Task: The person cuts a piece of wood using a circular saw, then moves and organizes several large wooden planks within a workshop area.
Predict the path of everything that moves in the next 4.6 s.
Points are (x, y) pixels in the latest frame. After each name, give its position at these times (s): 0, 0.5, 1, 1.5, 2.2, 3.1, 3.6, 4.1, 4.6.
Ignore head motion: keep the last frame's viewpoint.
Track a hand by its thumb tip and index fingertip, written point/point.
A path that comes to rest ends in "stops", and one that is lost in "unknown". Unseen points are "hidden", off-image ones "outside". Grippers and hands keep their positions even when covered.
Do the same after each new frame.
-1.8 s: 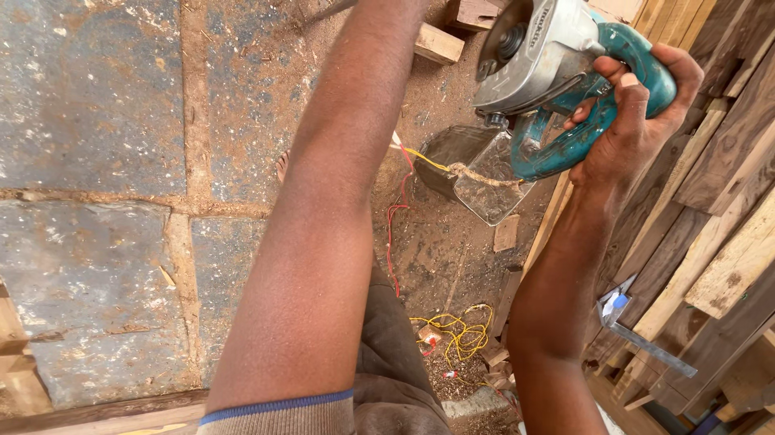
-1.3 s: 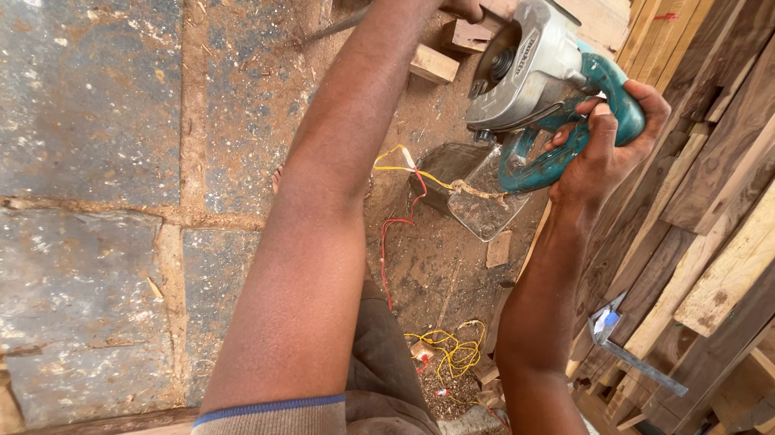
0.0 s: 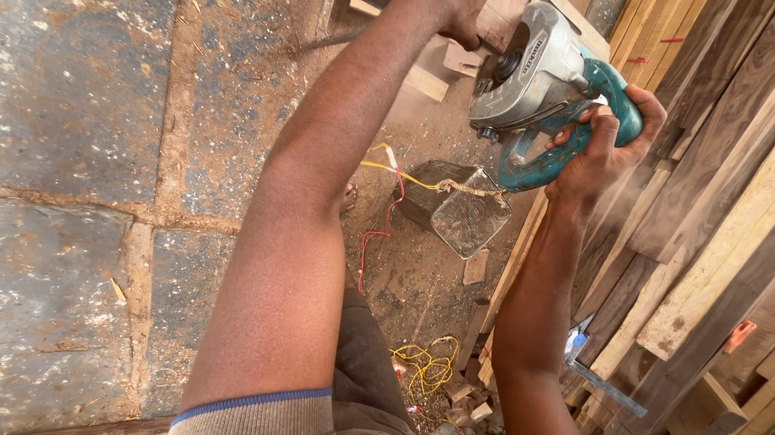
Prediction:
teal and silver circular saw: (551, 97) (558, 75) (569, 57) (576, 41) (583, 34) (594, 18) (591, 19) (591, 35) (597, 31)
long pale wooden plank: (499, 22) outside outside outside outside outside outside outside outside
left hand: (465, 52)/(463, 15) (467, 46)/outside (464, 47)/outside (463, 45)/outside (461, 50)/outside (459, 51)/outside (458, 54)/outside (449, 50)/outside (463, 58)/outside
right hand: (605, 107)/(634, 90) (614, 91)/(642, 73) (627, 70)/(655, 50) (639, 51)/(668, 28) (645, 41)/(675, 20) (659, 22)/outside (654, 26)/(685, 2) (627, 73)/(661, 57) (635, 53)/(671, 32)

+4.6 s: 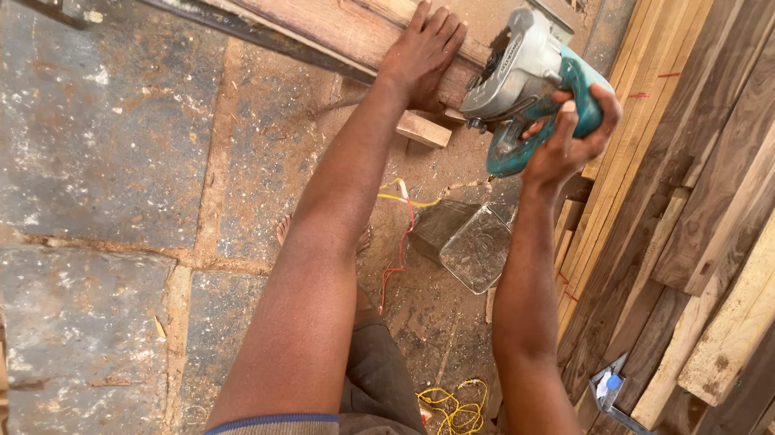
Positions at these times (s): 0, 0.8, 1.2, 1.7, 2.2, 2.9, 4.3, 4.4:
teal and silver circular saw: (536, 91) (539, 80) (541, 76) (545, 72) (544, 81) (537, 98) (552, 44) (552, 44)
long pale wooden plank: (345, 27) (319, 13) (328, 17) (299, 3) (310, 12) (318, 23) (286, 16) (284, 20)
left hand: (439, 116)/(462, 23) (440, 109)/(460, 25) (441, 111)/(457, 24) (437, 113)/(458, 25) (431, 114)/(458, 26) (422, 112)/(458, 30) (456, 22)/(440, 38) (456, 22)/(440, 39)
right hand: (571, 105)/(596, 88) (570, 99)/(596, 82) (558, 102)/(589, 85) (554, 109)/(554, 86) (547, 127)/(553, 99) (539, 143)/(550, 115) (589, 36)/(573, 40) (587, 36)/(573, 40)

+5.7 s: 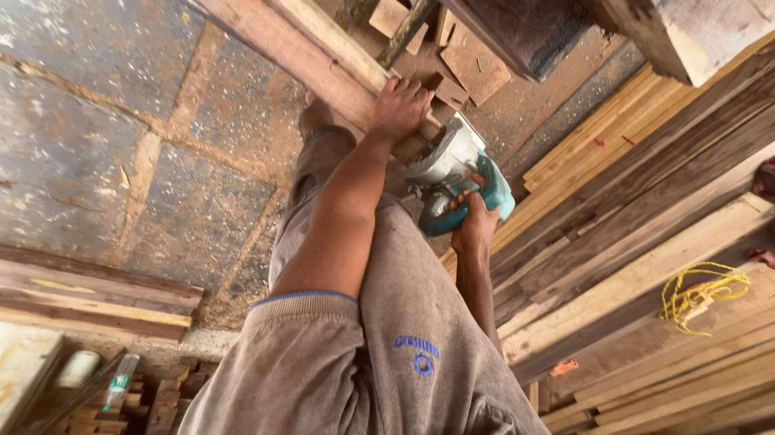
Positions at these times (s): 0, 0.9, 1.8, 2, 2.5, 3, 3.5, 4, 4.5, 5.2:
teal and silver circular saw: (458, 175) (462, 171) (459, 179) (459, 183) (455, 186) (460, 174) (465, 174) (477, 164) (485, 144) (492, 123)
long pale wooden plank: (321, 58) (332, 70) (318, 60) (320, 56) (298, 50) (275, 21) (274, 23) (271, 23) (266, 21) (274, 22)
right hand: (470, 192)/(475, 174) (492, 185)/(488, 176) (439, 214)/(458, 197) (437, 216)/(458, 198) (428, 215)/(450, 201) (448, 211)/(462, 193) (508, 208)/(484, 179) (548, 160)/(505, 148) (560, 113)/(511, 121) (553, 95)/(521, 101)

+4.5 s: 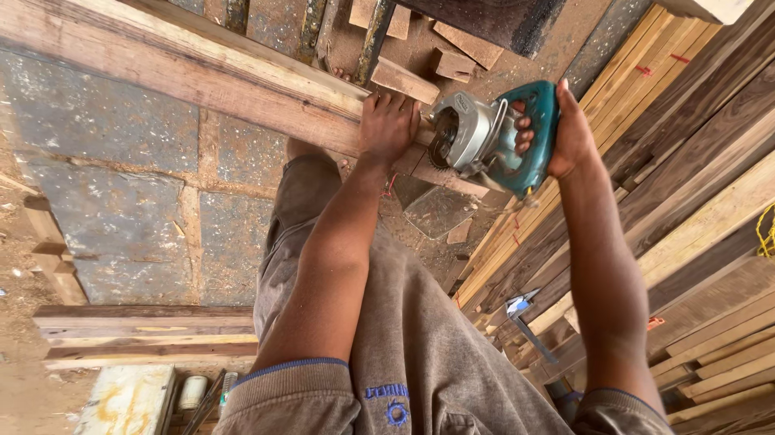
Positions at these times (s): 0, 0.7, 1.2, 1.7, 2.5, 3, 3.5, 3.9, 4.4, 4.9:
teal and silver circular saw: (490, 137) (493, 113) (494, 110) (493, 118) (490, 161) (490, 206) (478, 213) (483, 198) stops
long pale wooden plank: (236, 79) (243, 79) (257, 87) (237, 81) (213, 74) (194, 62) (212, 52) (230, 46) (231, 57) (234, 57)
left hand: (427, 114)/(408, 108) (419, 105)/(410, 108) (416, 103)/(409, 106) (410, 108)/(391, 96) (345, 151)/(342, 88) (358, 142)/(357, 64) (413, 141)/(426, 84) (400, 105)/(422, 77) (399, 99)/(426, 78) (395, 100)/(426, 78)
right hand: (569, 83)/(514, 105) (556, 66)/(521, 81) (550, 57)/(515, 78) (558, 75)/(522, 93) (555, 134)/(520, 132) (537, 214)/(502, 186) (532, 229)/(504, 198) (502, 205)/(498, 186) stops

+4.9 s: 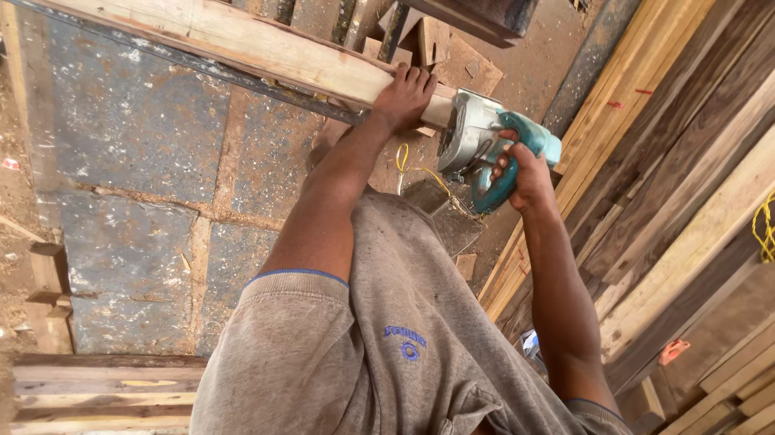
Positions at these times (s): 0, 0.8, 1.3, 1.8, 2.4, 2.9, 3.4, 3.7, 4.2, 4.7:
teal and silver circular saw: (494, 145) (481, 156) (484, 164) (486, 160) (486, 156) (486, 156) (495, 147) (498, 149) (501, 141) (492, 146)
long pale wooden plank: (272, 51) (281, 60) (299, 64) (288, 64) (286, 61) (294, 67) (278, 74) (275, 72) (261, 65) (280, 71)
left hand: (407, 91)/(433, 68) (409, 109)/(429, 78) (421, 135)/(427, 77) (423, 71)/(409, 71) (423, 72)/(407, 83) (433, 82)/(417, 84) (427, 86)/(414, 87) (426, 89)/(417, 82) (427, 82)/(414, 85) (427, 81)/(417, 80)
right hand: (508, 148)/(502, 134) (484, 186)/(491, 165) (495, 180)/(493, 162) (519, 190)/(495, 168) (487, 197)/(482, 187) (524, 182)/(487, 182) (524, 163)/(484, 179) (522, 166)/(485, 180) (535, 142)/(492, 164) (517, 173)/(490, 175)

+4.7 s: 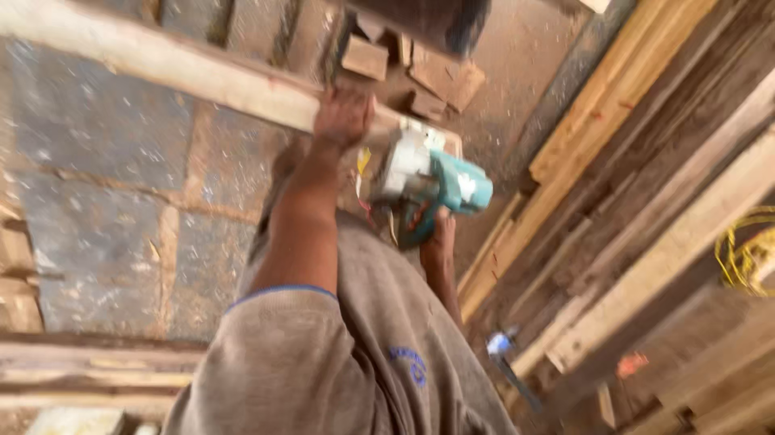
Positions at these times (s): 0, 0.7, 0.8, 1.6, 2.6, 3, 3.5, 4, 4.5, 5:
teal and silver circular saw: (429, 178) (417, 184) (421, 179) (437, 163) (483, 184) (448, 262) (455, 298) (472, 311) (434, 266) (412, 274)
long pale wooden plank: (224, 82) (297, 99) (306, 98) (305, 97) (279, 111) (275, 91) (326, 149) (326, 149) (254, 115) (252, 111)
left hand: (374, 103)/(367, 100) (382, 98)/(375, 99) (386, 100)/(378, 98) (386, 99)/(377, 97) (385, 128)/(376, 122) (382, 97)/(375, 99) (253, 206)/(252, 203) (255, 232)/(250, 234) (357, 154)/(368, 106) (348, 162)/(367, 120)
right hand: (450, 207)/(428, 206) (433, 208)/(433, 207) (438, 204)/(438, 205) (457, 173)/(458, 175) (532, 199)/(523, 204) (470, 271)/(467, 269) (472, 314)/(475, 310) (504, 333)/(498, 319) (463, 290)/(463, 271) (430, 284)/(432, 272)

